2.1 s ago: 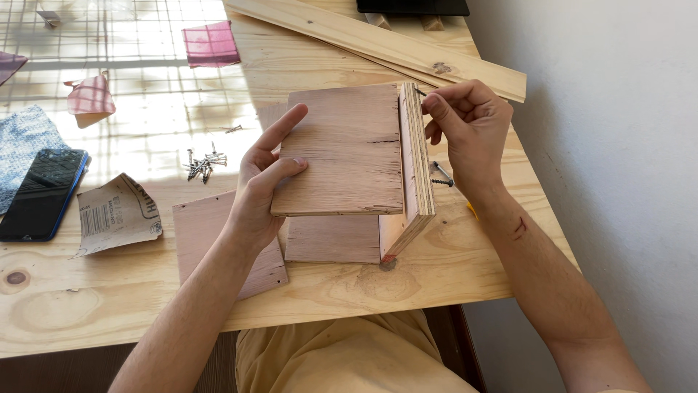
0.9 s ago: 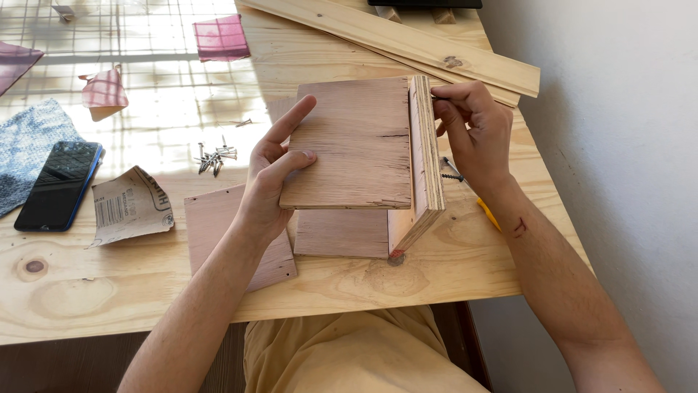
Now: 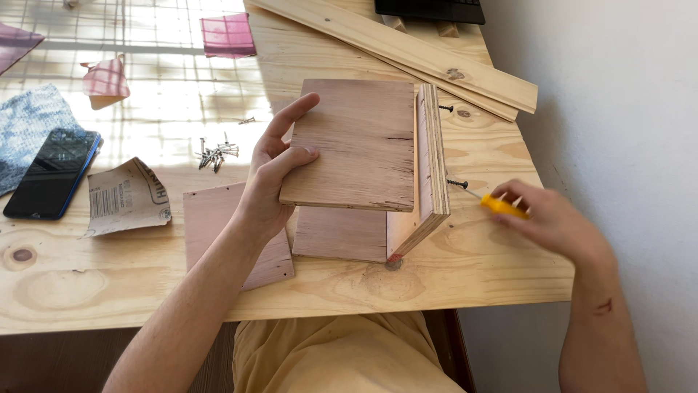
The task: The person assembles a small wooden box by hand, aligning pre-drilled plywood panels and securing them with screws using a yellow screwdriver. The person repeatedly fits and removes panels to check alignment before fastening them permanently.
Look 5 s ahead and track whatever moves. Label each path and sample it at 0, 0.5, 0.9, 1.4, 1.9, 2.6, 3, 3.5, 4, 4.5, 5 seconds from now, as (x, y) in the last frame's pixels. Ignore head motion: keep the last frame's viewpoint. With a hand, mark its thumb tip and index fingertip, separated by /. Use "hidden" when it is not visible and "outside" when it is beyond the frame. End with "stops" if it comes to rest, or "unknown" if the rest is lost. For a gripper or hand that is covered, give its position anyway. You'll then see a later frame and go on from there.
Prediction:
yellow screwdriver: (491, 203) (552, 113) (532, 123) (531, 119) (533, 111) (522, 108) (514, 112) (518, 111) (533, 108) (551, 193) (550, 192)
left hand: (313, 151)/(315, 98) (316, 154)/(319, 104) (315, 156)/(318, 103) (315, 156)/(317, 103) (314, 157)/(314, 97) (304, 157)/(300, 89) (305, 162)/(301, 94) (302, 161)/(306, 94) (310, 162)/(307, 95) stops
right hand: (495, 214)/(493, 203) (583, 115)/(581, 113) (561, 123)/(565, 122) (558, 117)/(565, 115) (559, 112)/(562, 99) (544, 119)/(554, 90) (562, 88)/(543, 91) (554, 95)/(558, 91) (558, 105)/(565, 90) (582, 198)/(582, 182) (581, 197)/(580, 183)

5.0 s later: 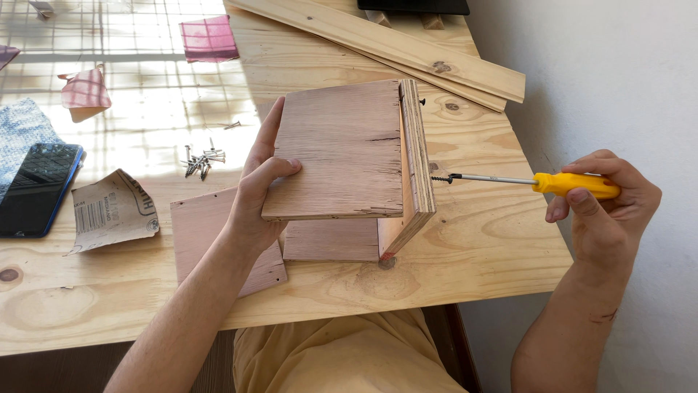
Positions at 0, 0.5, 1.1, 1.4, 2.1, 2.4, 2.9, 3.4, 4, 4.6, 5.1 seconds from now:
yellow screwdriver: (540, 182) (536, 186) (541, 184) (542, 186) (535, 189) (534, 187) (526, 189) (537, 177) (539, 184) (536, 183) (531, 183)
right hand: (571, 186)/(571, 171) (581, 177)/(560, 174) (584, 180)/(572, 175) (588, 185)/(571, 175) (577, 195)/(567, 179) (576, 195)/(569, 177) (558, 197)/(559, 175) (577, 182)/(582, 157) (582, 193)/(601, 163) (609, 179)/(583, 140) (597, 173)/(584, 151)

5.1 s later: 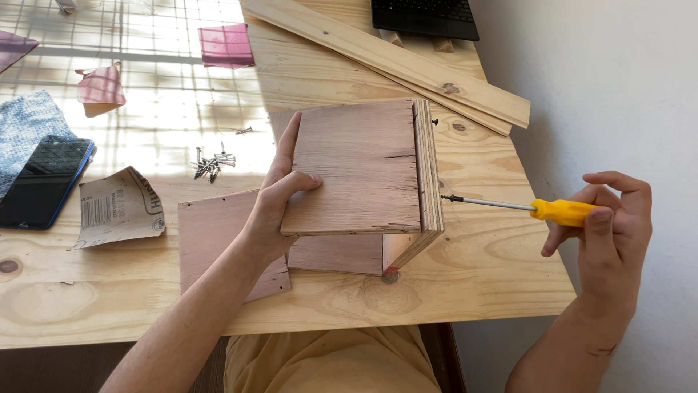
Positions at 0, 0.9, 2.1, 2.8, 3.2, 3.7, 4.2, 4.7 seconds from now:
left hand: (312, 178)/(303, 112) (311, 177)/(301, 109) (309, 165)/(301, 89) (308, 163)/(303, 91) (323, 156)/(302, 92) (326, 158)/(305, 95) (330, 156)/(303, 93) (329, 153)/(303, 92)
right hand: (602, 204)/(588, 182) (563, 220)/(602, 189) (586, 213)/(590, 185) (587, 210)/(592, 185) (568, 224)/(590, 197) (579, 214)/(565, 197) (563, 227)/(541, 211) (567, 201)/(543, 200)

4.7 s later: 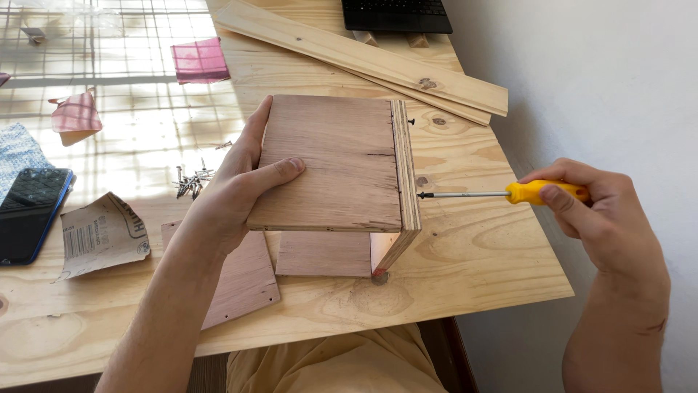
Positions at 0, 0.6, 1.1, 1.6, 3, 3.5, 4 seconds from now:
partly assembled plywood box: (336, 182) (336, 184) (335, 183) (332, 183) (327, 174) (314, 147) (314, 149)
yellow screwdriver: (513, 193) (524, 194) (518, 198) (518, 198) (504, 192) (475, 171) (475, 157)
black screw: (420, 195) (420, 196) (418, 197) (415, 198) (407, 184) (382, 154) (379, 154)
left hand: (299, 159)/(271, 100) (300, 160)/(275, 101) (298, 160)/(273, 99) (296, 160)/(274, 98) (302, 151)/(269, 94) (314, 124)/(267, 67) (309, 128)/(265, 76)
right hand: (543, 185)/(521, 185) (578, 175)/(558, 175) (582, 175)/(547, 182) (580, 183)/(556, 192) (494, 200)/(524, 188) (459, 180)/(490, 171) (468, 166)/(490, 156)

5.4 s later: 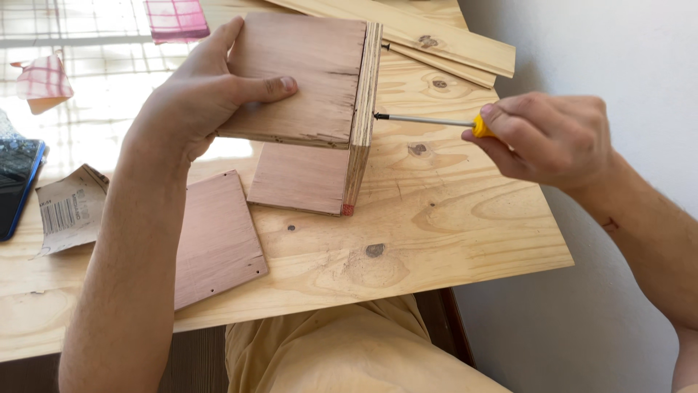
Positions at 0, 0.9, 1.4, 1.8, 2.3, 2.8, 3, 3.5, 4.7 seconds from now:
left hand: (297, 83)/(263, 26) (299, 83)/(255, 21) (301, 86)/(253, 23) (303, 86)/(263, 27) (305, 86)/(268, 28) (307, 85)/(282, 30) (305, 87)/(264, 31) (308, 85)/(274, 22) (304, 83)/(255, 17)
right hand: (463, 134)/(490, 123) (470, 136)/(481, 136) (467, 135)/(479, 123) (479, 136)/(469, 144) (476, 145)/(492, 120) (472, 140)/(500, 122) (478, 147)/(496, 127) (468, 136)/(497, 123) (468, 142)/(483, 118)

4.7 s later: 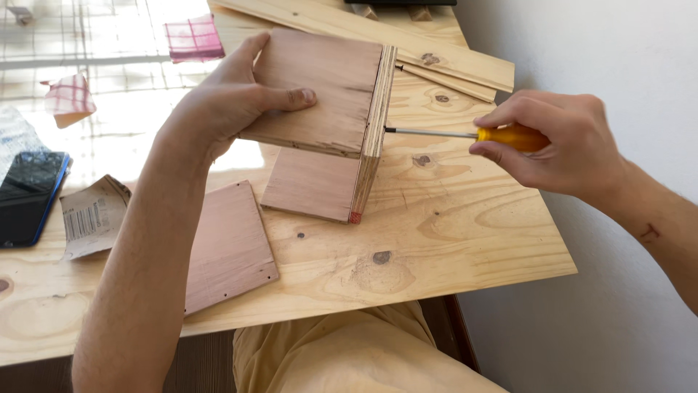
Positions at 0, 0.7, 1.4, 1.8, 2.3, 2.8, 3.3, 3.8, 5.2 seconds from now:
yellow screwdriver: (481, 135) (475, 138) (490, 86) (487, 87) (487, 84) (489, 75) (484, 77) (485, 69) (486, 64)
left hand: (316, 96)/(270, 36) (315, 94)/(272, 36) (315, 93)/(276, 36) (315, 93)/(281, 38) (315, 94)/(286, 41) (315, 92)/(287, 38) (316, 92)/(274, 35) (316, 92)/(271, 35) (317, 92)/(282, 35)
right hand: (471, 151)/(485, 128) (470, 154)/(474, 145) (484, 97)/(496, 79) (478, 97)/(494, 81) (499, 83)/(499, 73) (526, 69)/(536, 62) (524, 64)/(528, 54) (527, 62)/(532, 55) (502, 69)/(501, 56)

